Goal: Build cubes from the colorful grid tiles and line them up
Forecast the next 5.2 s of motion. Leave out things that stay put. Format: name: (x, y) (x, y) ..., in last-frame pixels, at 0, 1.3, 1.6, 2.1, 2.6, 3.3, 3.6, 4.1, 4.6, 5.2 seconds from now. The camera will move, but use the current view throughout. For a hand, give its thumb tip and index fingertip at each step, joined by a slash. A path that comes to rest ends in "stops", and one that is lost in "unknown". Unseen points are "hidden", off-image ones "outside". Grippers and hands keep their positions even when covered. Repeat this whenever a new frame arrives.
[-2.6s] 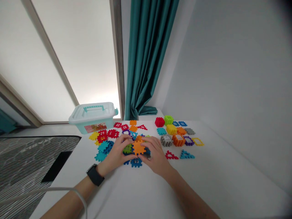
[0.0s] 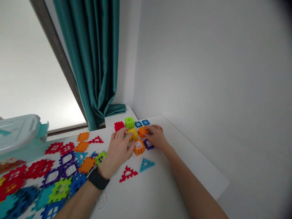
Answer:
left hand: (133, 141)/(133, 136) (133, 142)/(134, 137) (133, 142)/(134, 137) (134, 143)/(134, 139) (128, 147)/(128, 145) (62, 174)/(65, 168) (38, 193)/(46, 185) outside/(12, 195) (17, 217)/(24, 193) (8, 203)/(13, 198)
right hand: (146, 135)/(145, 130) (145, 136)/(145, 131) (145, 136)/(145, 131) (146, 136)/(144, 132) (140, 141)/(138, 140) (86, 166)/(83, 166) (66, 182)/(61, 181) (68, 193)/(62, 191) (68, 193)/(63, 191) (67, 194)/(61, 193)

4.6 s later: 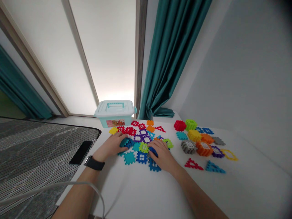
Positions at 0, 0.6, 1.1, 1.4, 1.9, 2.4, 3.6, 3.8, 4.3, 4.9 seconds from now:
blue square frame tile: (126, 142) (128, 140) (140, 148) (139, 151) (142, 151) (147, 150) (148, 146) stops
left hand: (127, 149)/(129, 139) (129, 139)/(129, 138) (141, 146)/(142, 146) (137, 142)/(138, 142) (138, 147)/(139, 146) (143, 148)/(143, 150) (144, 147)/(145, 147) (144, 149)/(144, 146) (142, 152)/(144, 141) (144, 152)/(144, 141)
right hand: (150, 151)/(147, 148) (151, 152)/(147, 149) (148, 151)/(147, 149) (143, 158)/(144, 151) (147, 153)/(148, 154) (151, 147)/(152, 149) (156, 147)/(152, 146) (155, 148)/(151, 147) (150, 152)/(148, 140) (149, 152)/(147, 140)

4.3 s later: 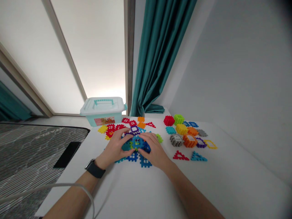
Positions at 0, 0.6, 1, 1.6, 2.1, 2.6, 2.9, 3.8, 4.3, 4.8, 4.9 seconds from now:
left hand: (132, 148)/(134, 137) (134, 148)/(134, 137) (133, 146)/(133, 136) (130, 143)/(133, 134) (131, 144)/(133, 137) (133, 140)/(133, 145) (134, 140)/(132, 146) (135, 147)/(133, 138) stops
right hand: (140, 148)/(137, 136) (139, 148)/(137, 136) (143, 145)/(140, 141) (143, 144)/(140, 142) (144, 144)/(141, 142) (143, 140)/(144, 145) (143, 141)/(144, 146) (144, 147)/(141, 134) (141, 148)/(139, 134) stops

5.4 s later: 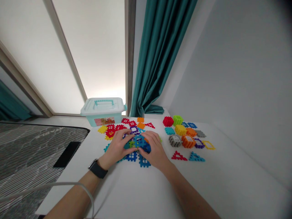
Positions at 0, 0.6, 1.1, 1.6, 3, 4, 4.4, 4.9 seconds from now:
blue square frame tile: (139, 141) (160, 139) (187, 139) (201, 134) (194, 122) (193, 124) stops
left hand: (136, 148)/(135, 136) (155, 146)/(154, 135) (182, 146)/(181, 135) (195, 142)/(193, 132) (186, 131)/(188, 128) (183, 132)/(186, 128) stops
right hand: (141, 147)/(140, 135) (160, 146)/(160, 143) (186, 147)/(186, 144) (197, 142)/(196, 139) (189, 125)/(189, 121) (188, 128)/(187, 125) (189, 129)/(187, 126) (191, 129)/(187, 125)

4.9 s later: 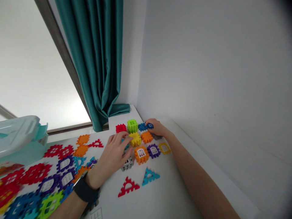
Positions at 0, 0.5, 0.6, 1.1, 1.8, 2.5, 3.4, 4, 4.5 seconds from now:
left hand: (130, 147)/(133, 140) (130, 147)/(133, 140) (130, 147)/(133, 140) (130, 148)/(133, 140) (130, 148)/(133, 141) (129, 148)/(132, 142) (96, 169)/(100, 162) (32, 209)/(43, 197) (23, 213)/(35, 197)
right hand: (150, 130)/(145, 127) (149, 130)/(144, 127) (148, 130)/(144, 128) (148, 130)/(144, 128) (147, 130)/(144, 128) (149, 130)/(146, 129) (121, 152)/(116, 151) (73, 194)/(64, 194) (63, 204)/(58, 197)

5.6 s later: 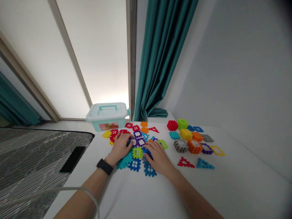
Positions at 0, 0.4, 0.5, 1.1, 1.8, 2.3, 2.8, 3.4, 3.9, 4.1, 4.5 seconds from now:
purple tile with white window: (133, 142) (135, 142) (136, 141) (142, 145) (147, 152) (143, 150) (141, 149) (141, 150) (143, 149) stops
left hand: (132, 142)/(133, 139) (132, 140)/(133, 137) (132, 139)/(133, 137) (141, 145)/(138, 141) (145, 160)/(146, 145) (143, 158)/(143, 144) (144, 157)/(143, 143) (144, 159)/(145, 144) (138, 156)/(140, 145) stops
right hand: (146, 153)/(142, 148) (148, 151)/(144, 147) (147, 151)/(143, 147) (146, 148)/(145, 142) (149, 149)/(148, 148) (150, 147)/(148, 146) (148, 153)/(144, 151) (147, 156)/(145, 154) (151, 155)/(148, 153) (150, 155)/(146, 148) (147, 156)/(145, 142)

